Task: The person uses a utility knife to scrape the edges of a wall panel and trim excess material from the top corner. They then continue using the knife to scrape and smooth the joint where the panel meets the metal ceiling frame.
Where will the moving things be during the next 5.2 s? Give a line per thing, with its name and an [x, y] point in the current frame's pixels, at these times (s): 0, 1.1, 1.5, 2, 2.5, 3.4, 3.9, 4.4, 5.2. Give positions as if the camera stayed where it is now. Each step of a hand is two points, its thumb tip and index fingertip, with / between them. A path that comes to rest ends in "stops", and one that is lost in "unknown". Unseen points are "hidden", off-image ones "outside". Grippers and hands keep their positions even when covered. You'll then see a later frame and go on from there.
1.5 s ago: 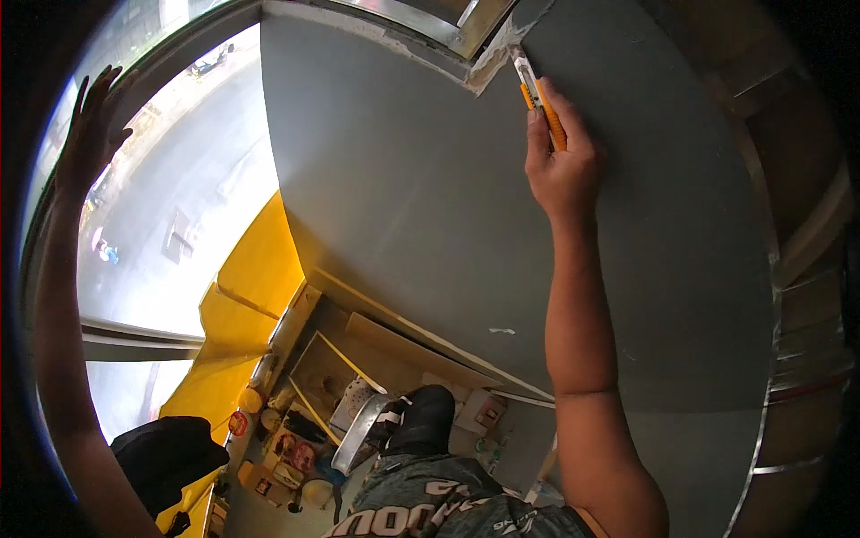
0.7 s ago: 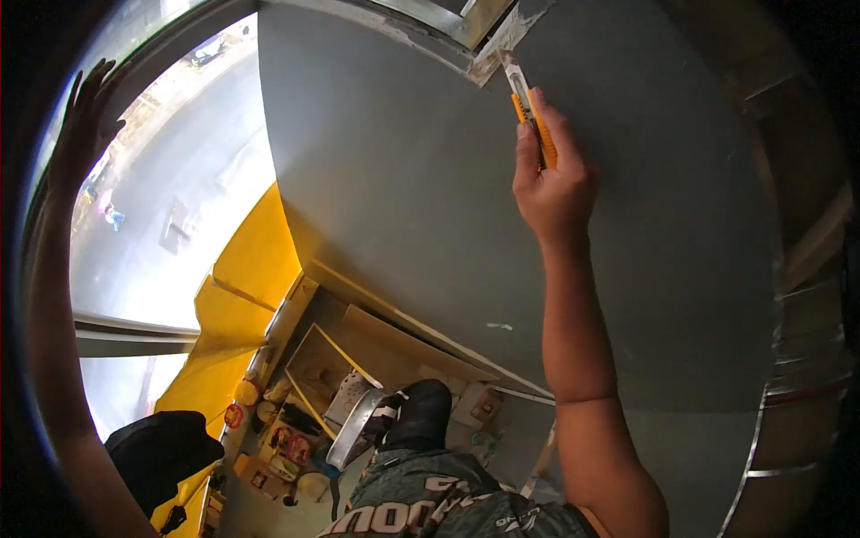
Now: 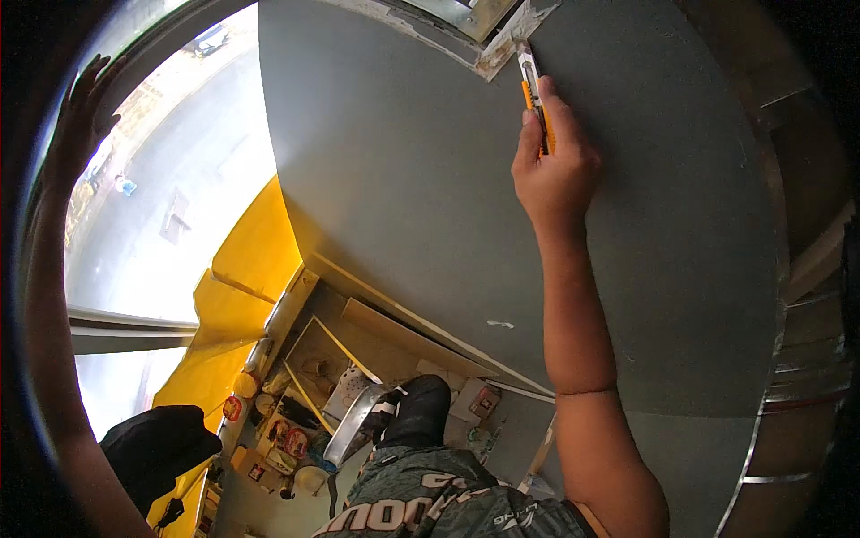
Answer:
orange utility knife: [535, 97] [510, 120] [543, 117] [523, 107] [536, 139] [527, 109] [514, 115] stops
left hand: [100, 110]/[113, 56] [100, 104]/[117, 53] [103, 105]/[114, 54] [102, 105]/[111, 58] [101, 106]/[111, 61] [102, 105]/[111, 58] [114, 121]/[125, 60] unknown
right hand: [530, 110]/[542, 82] [509, 130]/[522, 101] [536, 131]/[556, 98] [519, 120]/[531, 90] [520, 150]/[540, 119] [517, 121]/[533, 91] [510, 125]/[521, 96] stops

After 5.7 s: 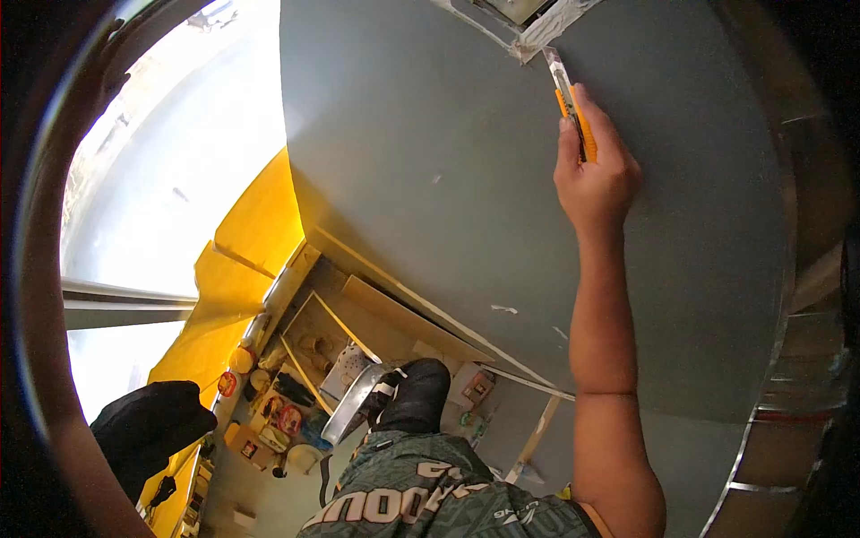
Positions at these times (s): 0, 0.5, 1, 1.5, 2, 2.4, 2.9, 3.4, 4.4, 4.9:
right hand: [569, 116]/[580, 86] [552, 112]/[566, 85] [552, 118]/[561, 90] [558, 117]/[567, 87] [569, 117]/[581, 86] [560, 109]/[569, 77] [563, 111]/[565, 76] [567, 104]/[572, 71] [561, 106]/[566, 75] [563, 112]/[565, 80]

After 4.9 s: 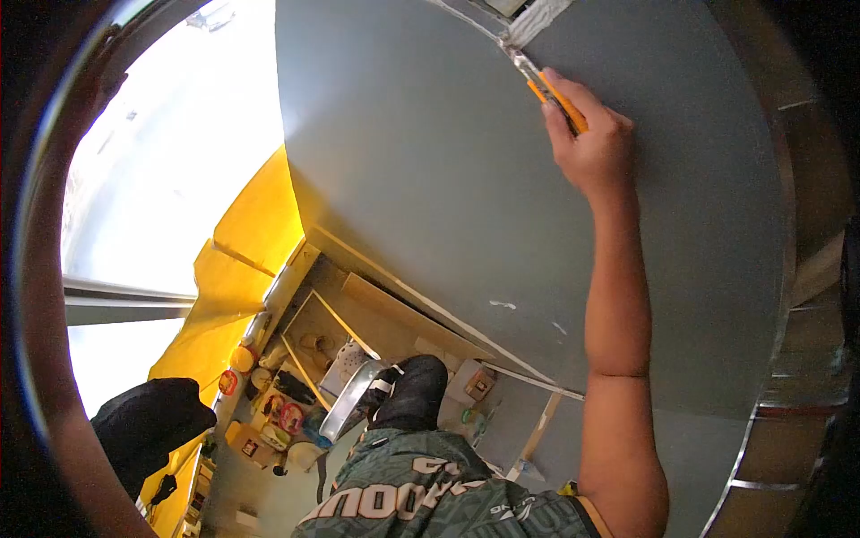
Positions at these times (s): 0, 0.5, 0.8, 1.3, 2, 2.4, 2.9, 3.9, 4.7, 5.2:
orange utility knife: [547, 90] [552, 90] [553, 92] [565, 93] [538, 35] [512, 121] [502, 6] [479, 299] [392, 150] [432, 51]
right hand: [549, 100]/[550, 69] [552, 103]/[555, 70] [555, 102]/[556, 70] [558, 102]/[573, 74] [517, 40]/[547, 52] [497, 126]/[523, 121] [501, 33]/[525, 30] [476, 313]/[485, 290] unknown

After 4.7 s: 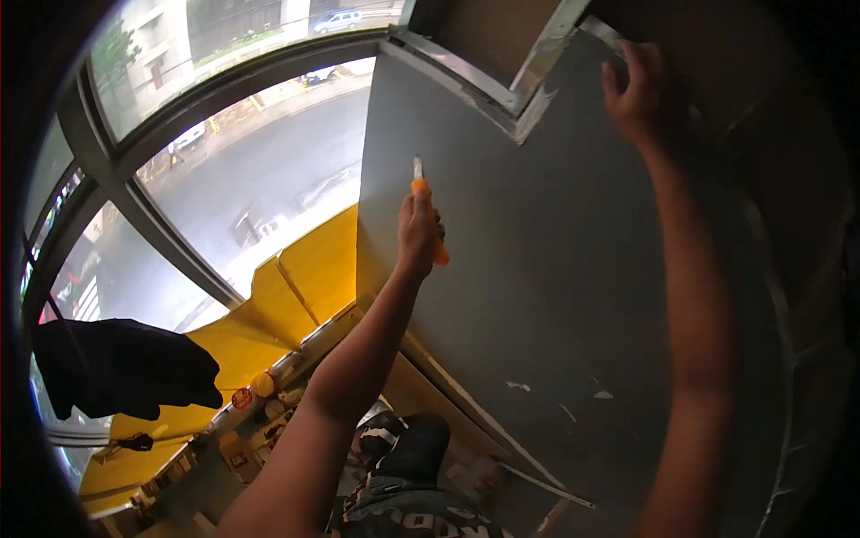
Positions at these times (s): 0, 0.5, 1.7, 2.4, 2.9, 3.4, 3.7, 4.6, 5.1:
orange utility knife: [426, 207] [463, 143] [469, 145] [485, 154] [469, 155] [470, 151] [471, 153] [471, 154] [481, 164]
left hand: [419, 186]/[431, 194] [467, 138]/[455, 131] [474, 138]/[461, 125] [491, 149]/[477, 134] [474, 147]/[456, 129] [475, 140]/[461, 121] [477, 141]/[464, 123] [475, 140]/[459, 123] [488, 155]/[475, 135]
right hand: [606, 57]/[618, 42] [583, 57]/[608, 41] [583, 58]/[614, 42] [577, 73]/[608, 53] [582, 65]/[616, 53] [585, 65]/[617, 54] [584, 64]/[617, 52] [584, 64]/[619, 53] [579, 66]/[595, 62]

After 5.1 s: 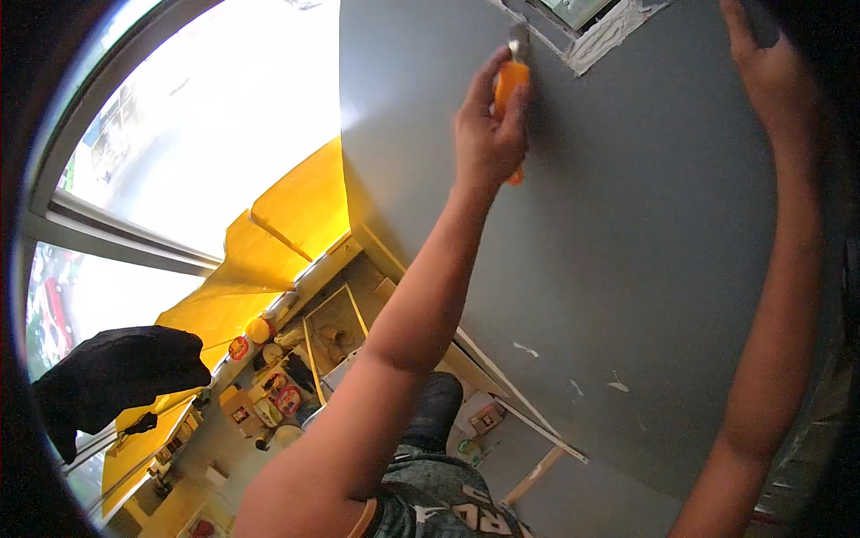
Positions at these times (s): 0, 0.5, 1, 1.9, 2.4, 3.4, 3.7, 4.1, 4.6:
orange utility knife: [512, 97] [476, 64] [476, 48] [472, 45] [509, 80] [472, 43] [511, 75] [463, 44] [476, 56]
left hand: [525, 85]/[503, 51] [488, 49]/[466, 22] [488, 32]/[466, 9] [486, 25]/[463, 3] [519, 63]/[494, 35] [485, 23]/[468, 1] [514, 59]/[497, 28] [474, 25]/[451, 4] [488, 36]/[467, 12]

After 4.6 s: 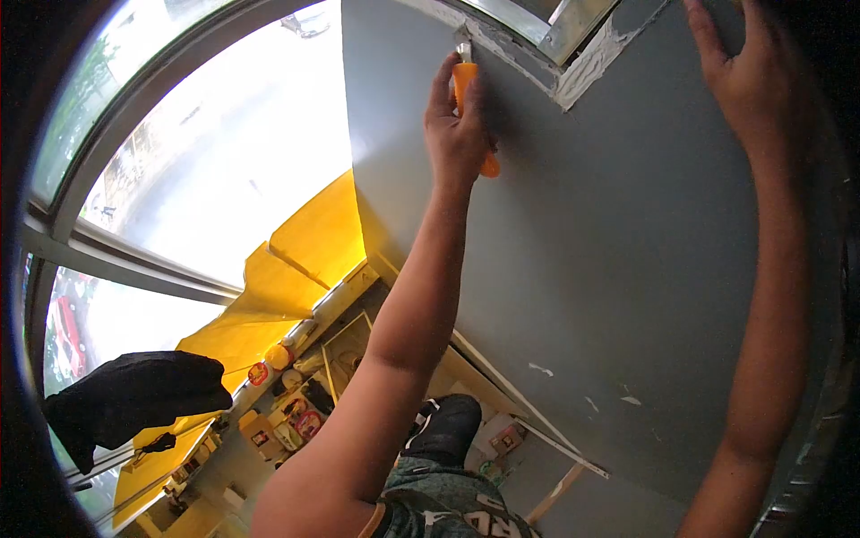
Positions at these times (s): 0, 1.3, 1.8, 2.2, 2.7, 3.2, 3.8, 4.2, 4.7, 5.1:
orange utility knife: [469, 98] [464, 92] [471, 96] [473, 98] [468, 91] [498, 112] [464, 86] [478, 100] [480, 105] [487, 104]
left hand: [478, 79]/[458, 55] [472, 73]/[451, 51] [479, 75]/[455, 52] [482, 80]/[461, 54] [482, 75]/[455, 49] [508, 99]/[489, 66] [477, 66]/[454, 43] [494, 79]/[469, 55] [493, 93]/[470, 65] [501, 88]/[477, 61]

